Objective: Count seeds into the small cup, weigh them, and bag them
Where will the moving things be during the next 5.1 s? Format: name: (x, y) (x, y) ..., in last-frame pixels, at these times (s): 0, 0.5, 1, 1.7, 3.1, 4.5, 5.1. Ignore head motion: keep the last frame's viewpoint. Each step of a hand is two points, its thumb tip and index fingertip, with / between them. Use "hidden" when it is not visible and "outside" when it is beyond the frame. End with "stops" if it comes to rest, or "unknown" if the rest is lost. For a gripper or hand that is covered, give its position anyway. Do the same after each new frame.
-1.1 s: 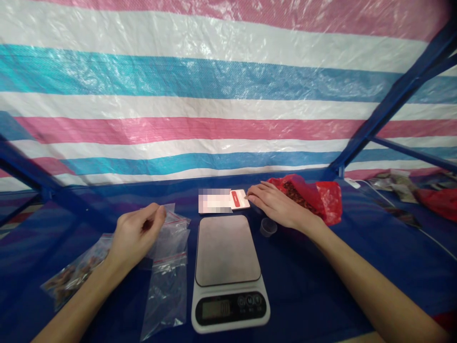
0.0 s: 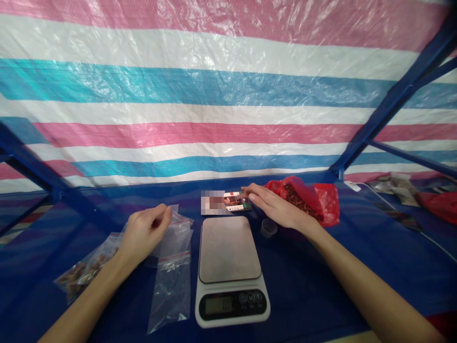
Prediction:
left hand: (171, 210)/(160, 227) (170, 211)/(160, 228) (171, 210)/(160, 227) (170, 211)/(159, 228) (170, 211)/(159, 228) (171, 211)/(160, 228) (186, 208)/(174, 224)
right hand: (248, 196)/(241, 197) (250, 195)/(246, 198) (249, 195)/(245, 198) (252, 193)/(247, 198) (248, 198)/(245, 201) (289, 190)/(294, 198) (288, 193)/(273, 191)

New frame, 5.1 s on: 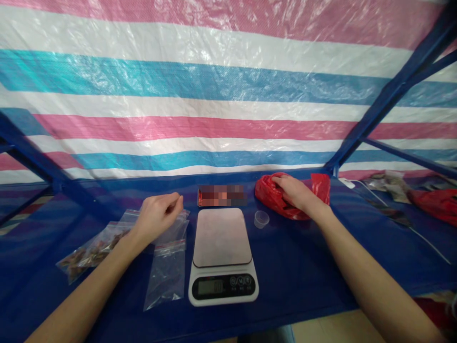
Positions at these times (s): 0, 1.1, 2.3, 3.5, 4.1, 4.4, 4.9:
pinch of brown seeds: hidden (260, 210) (262, 220) stops
right hand: (282, 188)/(269, 186) (257, 214)/(255, 214) (261, 209)/(257, 207) (258, 209)/(259, 212) (258, 205)/(254, 207) (257, 207)/(254, 209) (267, 210)/(266, 210)

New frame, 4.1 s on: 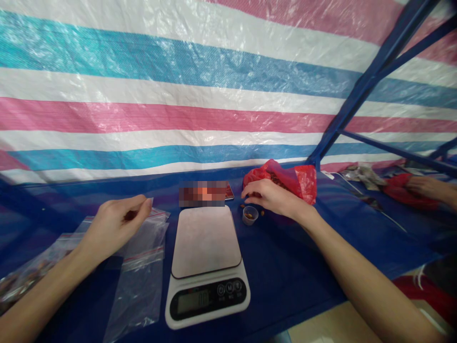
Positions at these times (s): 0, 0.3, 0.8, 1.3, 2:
right hand: (245, 201)/(242, 203) (245, 203)/(242, 206) (255, 205)/(254, 205) (254, 204)/(257, 206) (279, 185)/(273, 183)

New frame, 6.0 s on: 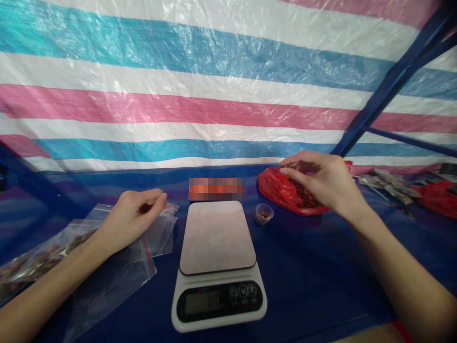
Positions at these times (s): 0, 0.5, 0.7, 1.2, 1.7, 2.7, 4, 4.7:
right hand: (281, 169)/(280, 169) (261, 213)/(261, 214) (261, 213)/(261, 214) (260, 210)/(257, 210) (256, 209)/(257, 204) (292, 187)/(275, 175) (255, 210)/(256, 208) (255, 210)/(251, 212)

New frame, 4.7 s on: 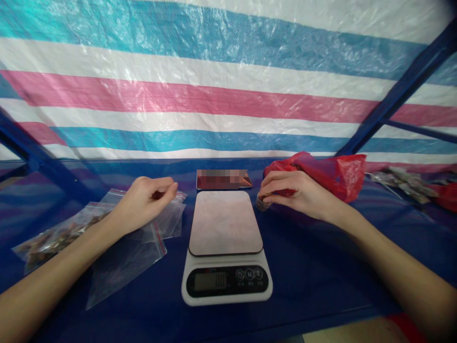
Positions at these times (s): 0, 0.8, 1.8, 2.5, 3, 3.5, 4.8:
right hand: (263, 200)/(259, 202) (296, 172)/(288, 171) (299, 163)/(292, 165) (267, 192)/(263, 197) (267, 195)/(264, 203) (267, 193)/(261, 197) (261, 195)/(259, 199)

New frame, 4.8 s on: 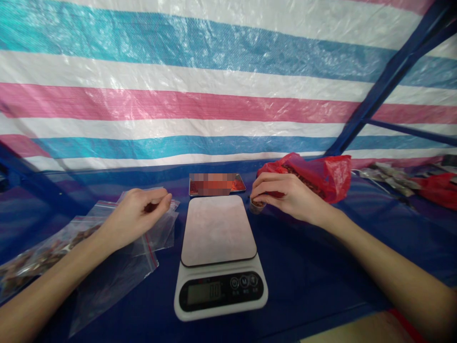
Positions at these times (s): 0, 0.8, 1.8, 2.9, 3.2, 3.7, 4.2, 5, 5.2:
right hand: (253, 198)/(252, 203) (255, 190)/(251, 194) (264, 182)/(246, 193) (260, 179)/(245, 199) (258, 176)/(253, 193) (257, 195)/(253, 198) (260, 193)/(255, 196) (257, 192)/(258, 192) (257, 195)/(258, 194)

